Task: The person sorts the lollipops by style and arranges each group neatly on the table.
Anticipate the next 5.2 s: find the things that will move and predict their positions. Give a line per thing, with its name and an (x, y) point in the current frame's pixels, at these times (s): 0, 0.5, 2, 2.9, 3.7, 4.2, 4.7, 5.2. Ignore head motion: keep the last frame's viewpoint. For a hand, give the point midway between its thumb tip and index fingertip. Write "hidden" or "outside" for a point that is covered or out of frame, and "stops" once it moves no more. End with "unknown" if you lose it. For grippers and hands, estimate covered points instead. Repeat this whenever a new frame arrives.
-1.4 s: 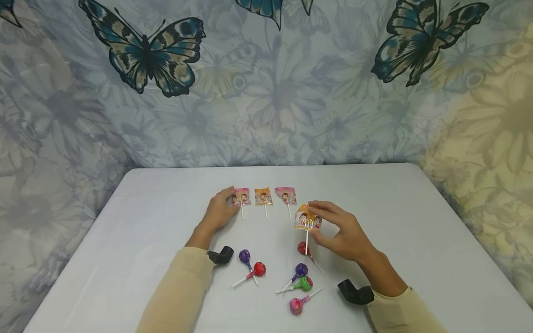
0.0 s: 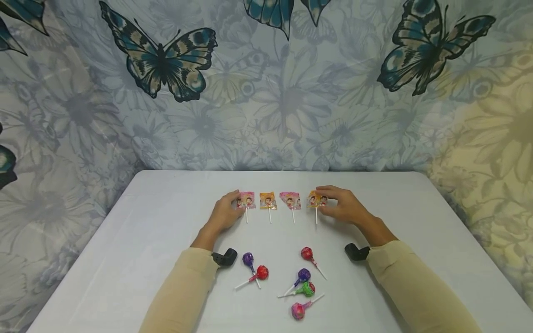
left hand: (249, 201) (249, 201) (248, 196) (248, 225) (257, 250) (258, 255) (258, 256) (254, 248)
right hand: (325, 201) (324, 206) (332, 199) (336, 221) (317, 242) (311, 251) stops

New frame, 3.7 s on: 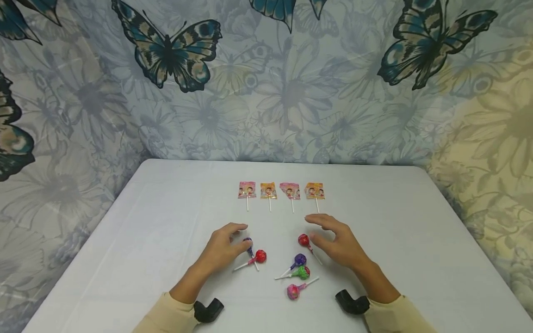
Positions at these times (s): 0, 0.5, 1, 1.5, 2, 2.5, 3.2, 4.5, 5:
purple round lollipop: (248, 244) (248, 244) (247, 244) (244, 237) (240, 232) (238, 225) (236, 214) (238, 218) (238, 219)
left hand: (257, 236) (258, 241) (258, 243) (254, 235) (249, 229) (245, 222) (243, 211) (244, 216) (244, 217)
right hand: (314, 230) (309, 239) (309, 241) (310, 242) (310, 241) (311, 241) (311, 241) (312, 240) (314, 235)

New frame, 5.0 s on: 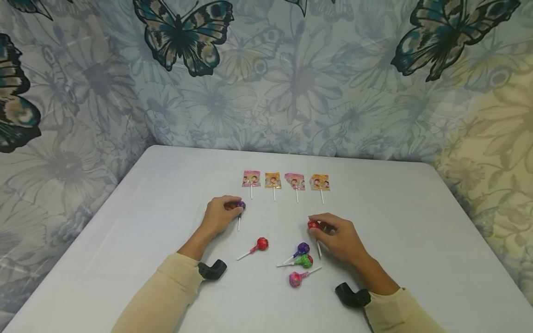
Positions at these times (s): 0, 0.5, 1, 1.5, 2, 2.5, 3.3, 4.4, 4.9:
red round lollipop: (313, 226) (312, 222) (303, 216) (282, 202) (266, 199) (256, 205) (255, 210) stops
right hand: (318, 226) (317, 223) (310, 216) (289, 203) (272, 199) (262, 203) (260, 209) (267, 198) (271, 221)

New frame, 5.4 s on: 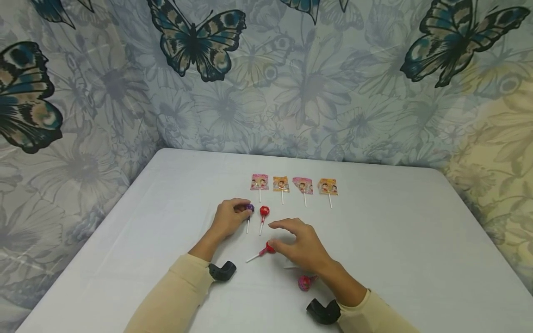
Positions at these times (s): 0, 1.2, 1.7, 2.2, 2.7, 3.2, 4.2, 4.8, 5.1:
red round lollipop: (270, 248) (270, 247) (271, 245) (272, 242) (275, 239) (282, 228) (289, 207) (283, 211) (281, 213)
right hand: (275, 236) (274, 249) (275, 248) (277, 244) (278, 240) (286, 227) (294, 205) (288, 210) (287, 213)

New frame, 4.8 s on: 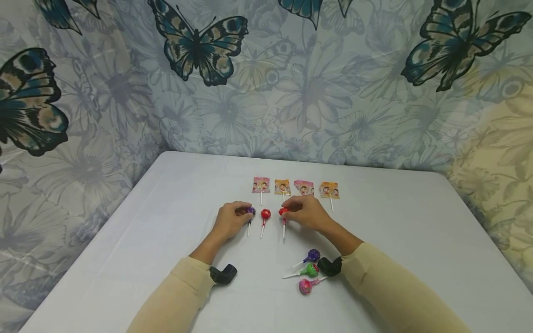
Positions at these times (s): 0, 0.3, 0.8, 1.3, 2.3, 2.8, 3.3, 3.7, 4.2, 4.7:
pink round lollipop: (306, 287) (306, 287) (306, 287) (306, 287) (306, 287) (306, 287) (306, 287) (305, 286) (306, 281) (310, 273)
right hand: (289, 213) (288, 216) (287, 218) (288, 217) (314, 216) (315, 260) (312, 282) (309, 290) (311, 286) (313, 274)

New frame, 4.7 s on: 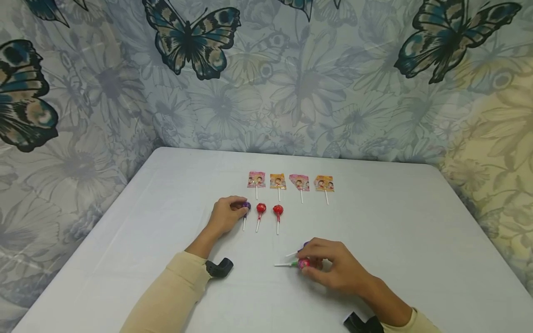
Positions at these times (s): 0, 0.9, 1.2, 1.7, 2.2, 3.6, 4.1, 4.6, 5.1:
pink round lollipop: (305, 265) (312, 246) (318, 233) (315, 220) (312, 211) (296, 207) (295, 211) stops
right hand: (307, 266) (319, 248) (324, 236) (322, 222) (318, 211) (302, 205) stops

